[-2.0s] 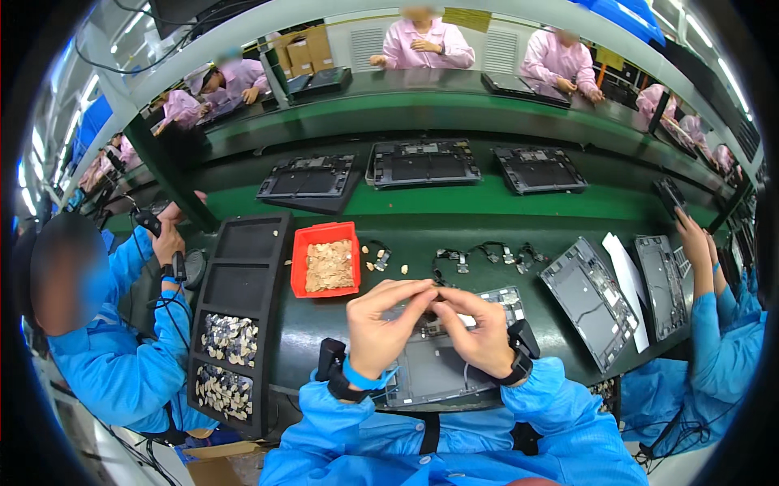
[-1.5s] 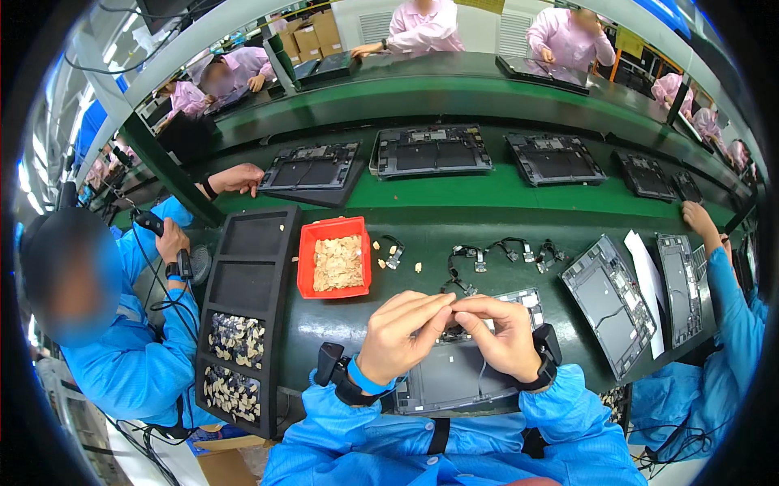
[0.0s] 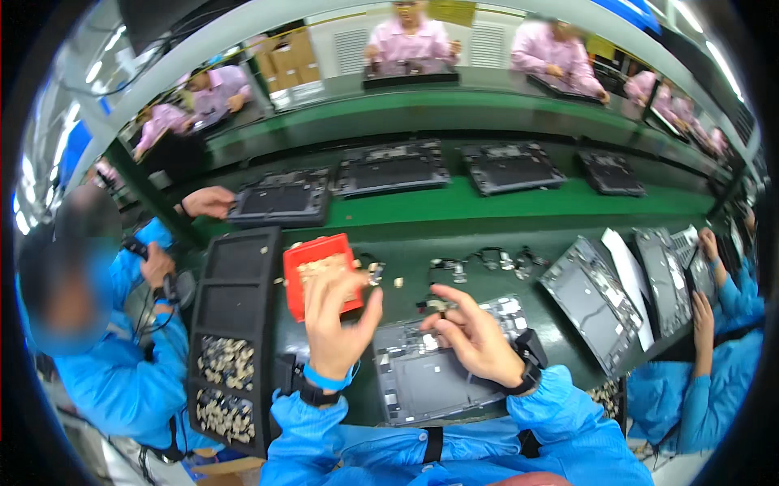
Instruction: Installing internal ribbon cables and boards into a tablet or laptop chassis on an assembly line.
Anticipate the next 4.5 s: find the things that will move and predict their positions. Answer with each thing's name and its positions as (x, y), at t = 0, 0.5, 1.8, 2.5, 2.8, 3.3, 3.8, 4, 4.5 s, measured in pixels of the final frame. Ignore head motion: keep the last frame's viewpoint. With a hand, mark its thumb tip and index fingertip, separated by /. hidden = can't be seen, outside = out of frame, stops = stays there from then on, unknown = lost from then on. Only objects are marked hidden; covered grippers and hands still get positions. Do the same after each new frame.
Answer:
open gray tablet chassis: (448, 362) (448, 362) (448, 362) (458, 383) (465, 395) stops
black ribbon cable with small board: (433, 306) (434, 342) (436, 325) (536, 357) (504, 337) (491, 344) stops
left hand: (369, 293)/(363, 276) (427, 351)/(435, 333) (426, 330)/(428, 328) (432, 348)/(426, 330) (462, 353)/(484, 342) (462, 355)/(477, 348) stops
right hand: (438, 327)/(434, 290) (435, 354)/(421, 348) (453, 330)/(443, 309) (529, 347)/(528, 339) (509, 333)/(511, 329) (498, 335)/(500, 336) stops

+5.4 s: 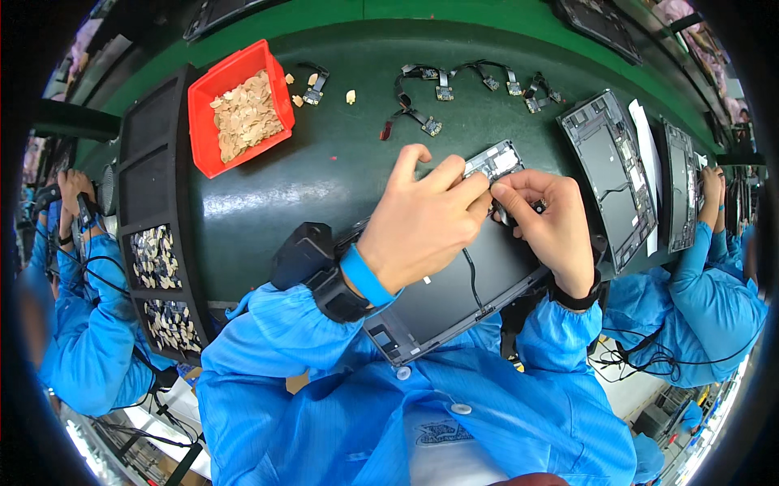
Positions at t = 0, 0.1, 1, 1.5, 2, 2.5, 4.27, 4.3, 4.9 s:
open gray tablet chassis: (444, 261) (444, 261) (444, 261) (435, 235) (450, 228) (602, 130) hidden hidden hidden
open gray tablet chassis: (609, 177) (609, 177) (609, 177) (609, 177) (609, 177) hidden (362, 239) (380, 239) (439, 220)
black ribbon cable with small board: (498, 207) (500, 204) (516, 208) hidden hidden hidden hidden hidden hidden
left hand: (458, 217)/(479, 199) (461, 213)/(479, 194) (508, 227)/(517, 216) (526, 282)/(523, 201) (519, 313)/(545, 241) (358, 17)/(336, 12) (286, 359)/(307, 290) (312, 378)/(320, 303) (165, 236)/(161, 228)
right hand: (499, 190)/(496, 191) (508, 188)/(505, 182) (556, 166)/(543, 156) (535, 194)/(531, 189) (553, 211)/(553, 204) (683, 181)/(679, 154) (587, 166)/(553, 133) (581, 187)/(559, 147) (544, 223)/(546, 196)

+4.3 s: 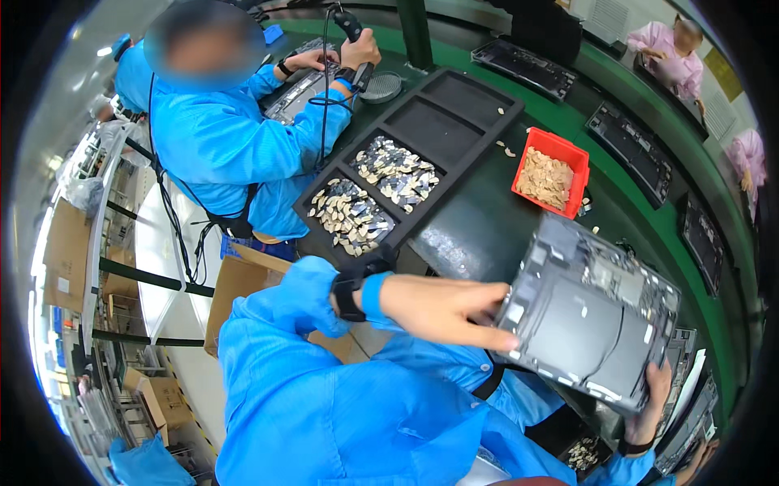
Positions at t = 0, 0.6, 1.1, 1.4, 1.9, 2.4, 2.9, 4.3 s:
open gray tablet chassis: (590, 312) (577, 336) (593, 333) stops
short black ribbon cable: hidden (415, 167) (426, 120) (621, 272) (633, 276) (623, 286) (627, 285) (620, 284)
small circuit board: hidden hidden (628, 394) (630, 361) (624, 294) (612, 298) (617, 295) hidden
left hand: (508, 350)/(527, 317) (413, 168)/(412, 160) (412, 111)/(413, 99) (614, 262)/(620, 227) (629, 271)/(632, 263) (621, 278)/(625, 259) (624, 280)/(632, 275) (610, 283)/(626, 274)
right hand: (653, 369)/(653, 346) (611, 386)/(619, 374) (620, 383)/(641, 365) (611, 308)/(635, 278) (622, 299)/(634, 280) (618, 298)/(621, 277) (626, 298)/(625, 280) (613, 296)/(610, 283)

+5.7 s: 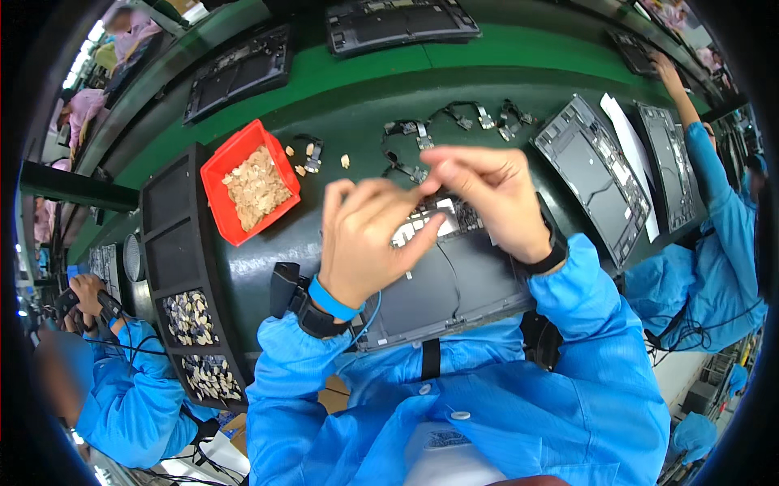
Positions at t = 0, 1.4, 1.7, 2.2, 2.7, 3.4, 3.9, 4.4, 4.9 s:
short black ribbon cable: (430, 188) (472, 247) (470, 248) (470, 249) (471, 248) (478, 248) (501, 243) (508, 259) (509, 251)
small circuit board: hidden hidden hidden hidden hidden (489, 265) (508, 262) (519, 269) hidden
left hand: (432, 219)/(420, 201) (434, 257)/(450, 250) (434, 258)/(451, 249) (437, 260)/(450, 253) (439, 263)/(456, 256) (438, 268)/(456, 254) (458, 267)/(481, 250) (502, 274)/(507, 252) (498, 261)/(497, 252)
right hand: (441, 173)/(419, 154) (482, 249)/(486, 253) (480, 250)/(485, 254) (479, 253)/(482, 257) (480, 253)/(482, 255) (485, 237)/(493, 225) (517, 240)/(517, 233) (522, 243)/(525, 232) (515, 255)/(512, 243)

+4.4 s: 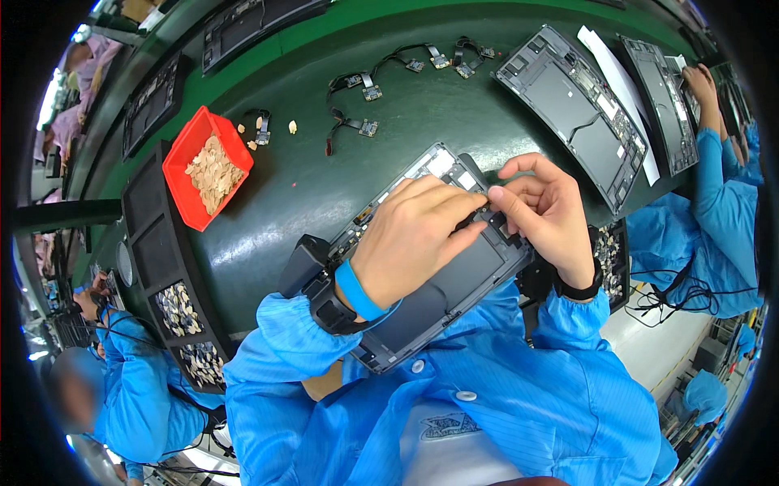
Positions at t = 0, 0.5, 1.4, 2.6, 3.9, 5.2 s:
open gray tablet chassis: (428, 261) (428, 261) (428, 261) (412, 244) outside hidden
open gray tablet chassis: (573, 115) (573, 115) (573, 115) (573, 115) (573, 115) (457, 173)
short black ribbon cable: (482, 209) (482, 201) (464, 207) hidden hidden hidden
left hand: (475, 227)/(479, 201) (469, 212)/(468, 202) (469, 228)/(480, 214) (493, 296)/(481, 220) (354, 284)/(323, 244) (184, 324)/(166, 318)
right hand: (496, 190)/(500, 178) (492, 205)/(485, 191) (519, 176)/(517, 164) (496, 194)/(500, 173) outside unknown

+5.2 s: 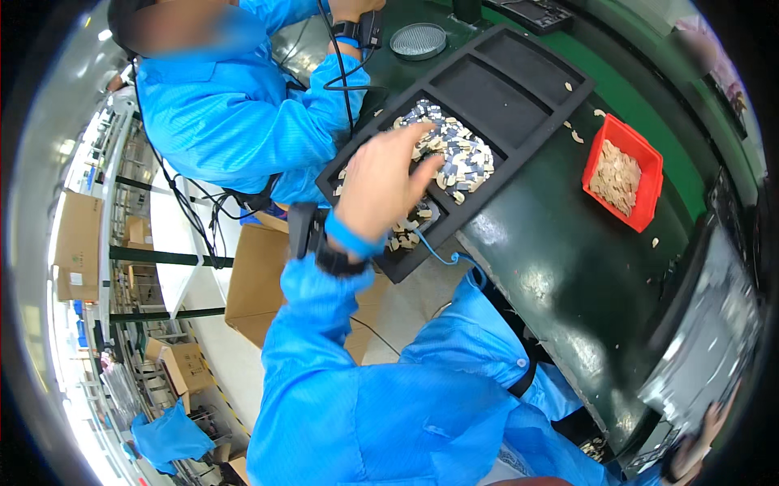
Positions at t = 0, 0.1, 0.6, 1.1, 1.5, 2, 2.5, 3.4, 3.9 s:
open gray tablet chassis: (654, 371) (651, 367) (623, 332) (652, 332) (637, 325) stops
open gray tablet chassis: hidden hidden (649, 425) (649, 425) (649, 425) (657, 426) (684, 411) (685, 424) (685, 424)
short black ribbon cable: hidden hidden hidden hidden hidden hidden hidden (656, 303) (632, 361)
small circuit board: hidden hidden hidden hidden hidden hidden hidden (630, 341) (629, 377)
left hand: (438, 163)/(434, 134) (430, 154)/(429, 122) (405, 121)/(404, 111) (384, 100)/(380, 86) (395, 104)/(391, 94) (384, 101)/(386, 90) (354, 96)/(354, 80) (654, 294)/(661, 274) (626, 352)/(633, 347)

